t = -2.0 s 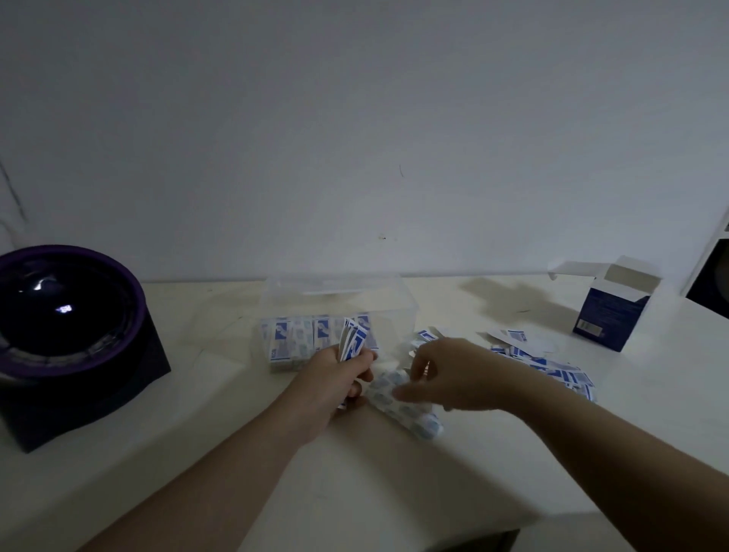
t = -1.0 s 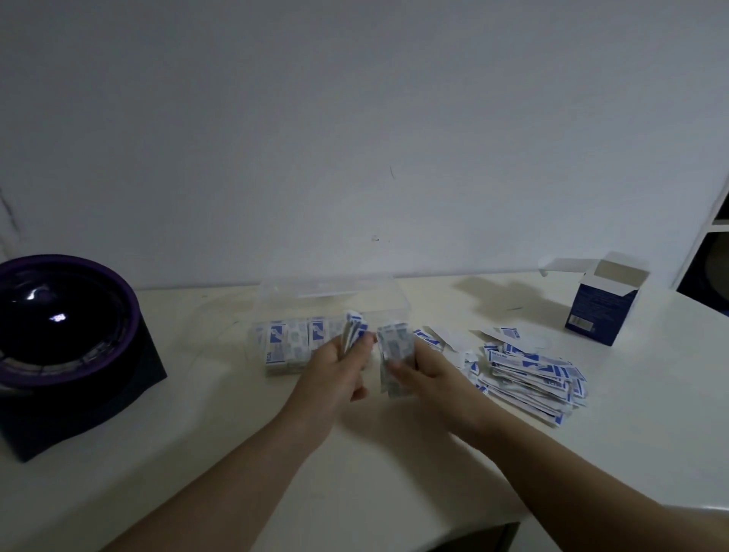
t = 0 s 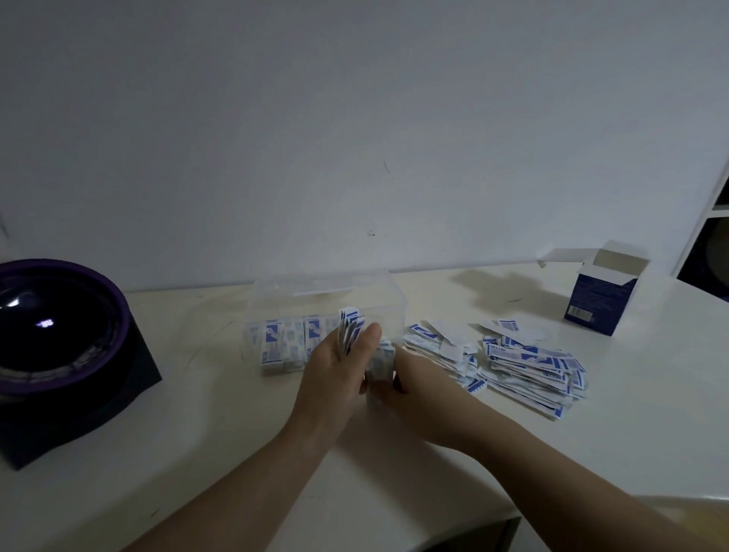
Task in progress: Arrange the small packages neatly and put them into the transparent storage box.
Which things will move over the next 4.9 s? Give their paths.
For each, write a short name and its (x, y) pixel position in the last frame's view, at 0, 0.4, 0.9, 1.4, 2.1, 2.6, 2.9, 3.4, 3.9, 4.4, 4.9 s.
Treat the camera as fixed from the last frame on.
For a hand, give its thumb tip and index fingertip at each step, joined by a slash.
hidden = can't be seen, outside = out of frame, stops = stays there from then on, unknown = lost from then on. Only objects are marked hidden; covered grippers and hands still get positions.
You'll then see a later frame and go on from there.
bunch of blue-and-white bandage packets: (351, 332) (353, 334) (347, 345) (335, 305) (329, 241) (326, 244) (352, 282) (333, 291) (339, 301) (344, 290) (343, 290)
stack of pale patterned bandage packets: (382, 364) (381, 367) (380, 360) (370, 308) (349, 254) (366, 264) (375, 304) (377, 313) (380, 327) (381, 331) (384, 326)
left hand: (377, 322)/(365, 363) (385, 328)/(377, 367) (371, 359)/(368, 358) (369, 309)/(367, 314) (353, 245)/(344, 258) (332, 246)/(339, 258) (340, 301)/(346, 318) (339, 296)/(339, 298) (355, 307)/(358, 319) (342, 309)/(359, 319) (344, 307)/(351, 318)
right hand: (373, 372)/(365, 371) (378, 363)/(376, 371) (377, 356)/(381, 367) (362, 311)/(356, 309) (351, 246)/(348, 232) (365, 270)/(357, 247) (377, 305)/(367, 293) (376, 310)/(370, 302) (377, 317)/(358, 312) (361, 299)/(359, 297) (373, 302)/(359, 294)

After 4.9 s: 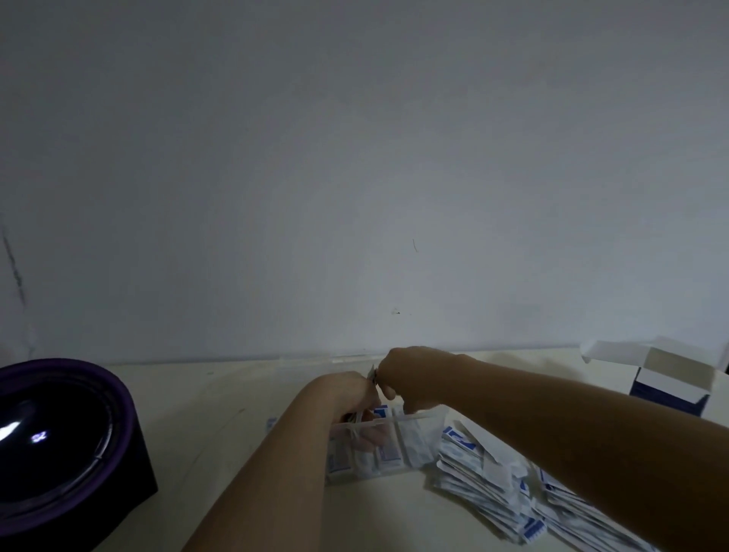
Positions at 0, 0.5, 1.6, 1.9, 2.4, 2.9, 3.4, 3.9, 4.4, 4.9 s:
bunch of blue-and-white bandage packets: (369, 384) (370, 372) (416, 508) (414, 520) (401, 523) (403, 524) (402, 522) (431, 516) (414, 519) (402, 511)
blue-and-white bandage packet: hidden hidden (499, 423) (432, 533) hidden hidden hidden hidden hidden hidden
pale patterned bandage packet: hidden hidden hidden hidden (492, 457) (486, 452) (515, 422) (486, 464) (444, 526) (433, 505)
blue-and-white bandage packet: hidden hidden hidden hidden hidden hidden (493, 456) (493, 456) (493, 456) (495, 425)
left hand: (368, 403)/(377, 419) (362, 394)/(360, 397) (440, 460)/(449, 473) (434, 479)/(456, 483) (423, 475)/(432, 485) (425, 485)/(425, 471) (424, 484)/(429, 474) (492, 511)/(487, 505) (440, 486)/(453, 470) (431, 488)/(443, 469)
right hand: (403, 401)/(386, 388) (395, 391)/(390, 392) (507, 423)/(501, 425) (454, 495)/(458, 515) (504, 475)/(490, 436) (497, 478)/(496, 459) (514, 447)/(514, 435) (446, 532)/(439, 503) (490, 419)/(494, 399) (494, 420)/(491, 409)

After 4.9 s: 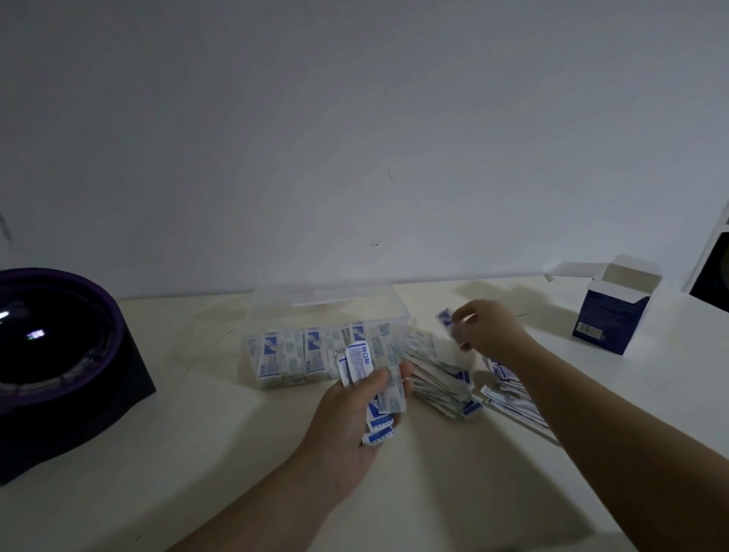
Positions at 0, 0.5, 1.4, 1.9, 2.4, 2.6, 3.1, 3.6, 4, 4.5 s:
bunch of blue-and-white bandage packets: (364, 390) (366, 398) (376, 394) (381, 396) (390, 409) (382, 402) (348, 386) stops
pale patterned bandage packet: (388, 381) hidden hidden hidden (410, 390) (423, 336) (380, 316) (383, 345) stops
blue-and-white bandage packet: (454, 328) (372, 365) (384, 377) hidden hidden hidden hidden hidden hidden hidden
blue-and-white bandage packet: hidden hidden (456, 337) (381, 373) hidden hidden hidden hidden hidden hidden
left hand: (390, 373)/(401, 357) (368, 350)/(402, 364) (385, 366)/(402, 361) (398, 362)/(418, 362) (416, 376)/(428, 369) (404, 369)/(416, 361) (356, 354)/(369, 349) (360, 353)/(370, 347) stops
right hand: (457, 328)/(456, 321) (372, 376)/(379, 376) (456, 335)/(453, 328) (393, 369)/(398, 354) (394, 366)/(413, 372) (431, 306)/(438, 316) (373, 290)/(369, 288) (381, 308)/(372, 294) (410, 253)/(397, 254) (444, 364)/(454, 342)

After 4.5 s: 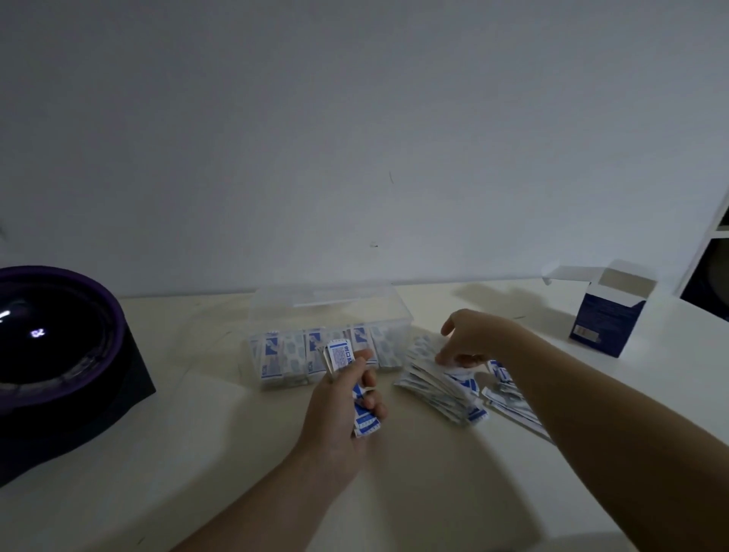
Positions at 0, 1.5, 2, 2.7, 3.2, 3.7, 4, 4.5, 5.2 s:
bunch of blue-and-white bandage packets: (352, 387) (354, 386) (354, 386) (360, 373) (368, 375) (365, 361) (362, 353) (379, 372) (348, 317)
stack of pale patterned bandage packets: (436, 355) (447, 353) (451, 332) (437, 368) (418, 372) (412, 386) (419, 370) (413, 387) (390, 333)
left hand: (366, 357)/(374, 350) (368, 359)/(376, 350) (371, 361)/(377, 353) (394, 363)/(381, 391) (405, 373)/(406, 385) (406, 379)/(416, 365) (393, 350)/(402, 346) (406, 382)/(406, 388) (380, 324)/(374, 339)
right hand: (444, 366)/(453, 344) (438, 364)/(455, 356) (443, 341)/(457, 347) (418, 358)/(400, 361) (409, 356)/(390, 357) (422, 358)/(391, 356) (407, 360)/(393, 342) (411, 383)/(414, 400) (384, 315)/(386, 317)

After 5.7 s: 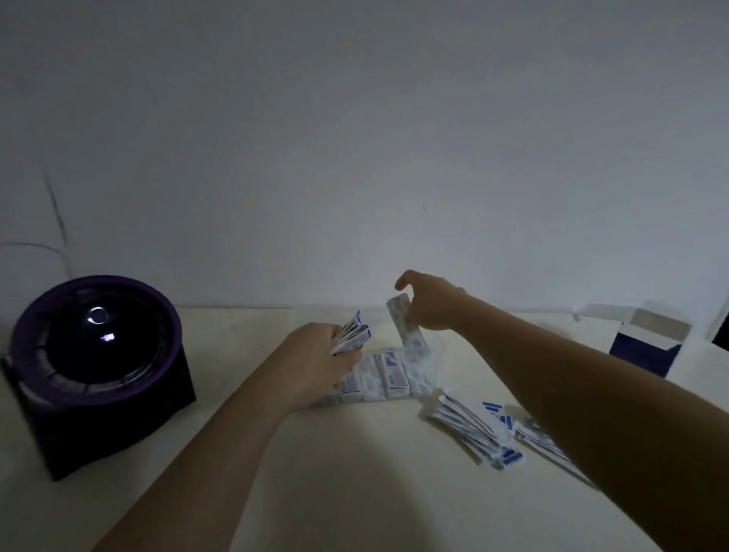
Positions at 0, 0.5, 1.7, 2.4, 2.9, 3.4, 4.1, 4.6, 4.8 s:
bunch of blue-and-white bandage packets: (350, 335) (323, 338) (321, 334) (340, 325) (357, 319) (383, 286) (397, 357) (398, 364) (399, 366)
stack of pale patterned bandage packets: (407, 326) (418, 358) (416, 371) hidden hidden (420, 372) stops
left hand: (359, 345)/(348, 360) (344, 348)/(328, 365) (343, 344)/(326, 361) (374, 320)/(396, 330) (387, 339)/(392, 342) (389, 303)/(400, 305) (381, 352)/(377, 361) (386, 370)/(374, 366) (385, 366)/(369, 363)
right hand: (409, 306)/(394, 288) (401, 325)/(408, 325) (403, 336)/(399, 343) (328, 395)/(321, 243) (349, 373)/(329, 316) (381, 280)/(369, 278) (393, 341)/(392, 347) (390, 335)/(393, 339) (384, 338)/(380, 324)

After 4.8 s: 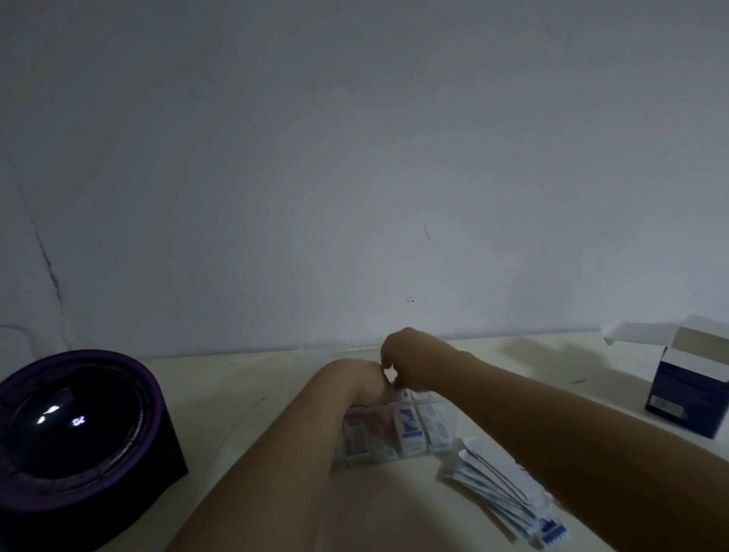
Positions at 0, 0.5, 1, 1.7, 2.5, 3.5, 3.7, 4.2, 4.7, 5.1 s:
bunch of blue-and-white bandage packets: (409, 425) (424, 433) stops
small bunch of blue-and-white bandage packets: (503, 475) (503, 475) (508, 457) (468, 459) (456, 460) (439, 455) (424, 457) (400, 455) (392, 467) (391, 467)
pale patterned bandage packet: hidden hidden hidden hidden hidden hidden hidden (495, 481) (487, 483) (499, 463)
left hand: (395, 418)/(378, 413) (384, 383)/(384, 394) (422, 396)/(441, 383) (476, 455)/(500, 448) (452, 454)/(458, 449) (434, 429)/(463, 434) (418, 430)/(453, 434) (405, 417)/(423, 408) (405, 427)/(418, 426) (403, 429)/(416, 429)
right hand: (393, 383)/(388, 365) (481, 448)/(500, 437) (516, 465)/(516, 459) (460, 469)/(472, 485) (471, 464)/(456, 465) (446, 443)/(442, 466) (447, 445)/(447, 482) (487, 439)/(489, 430) (489, 498)/(522, 505) (477, 472)/(495, 461)

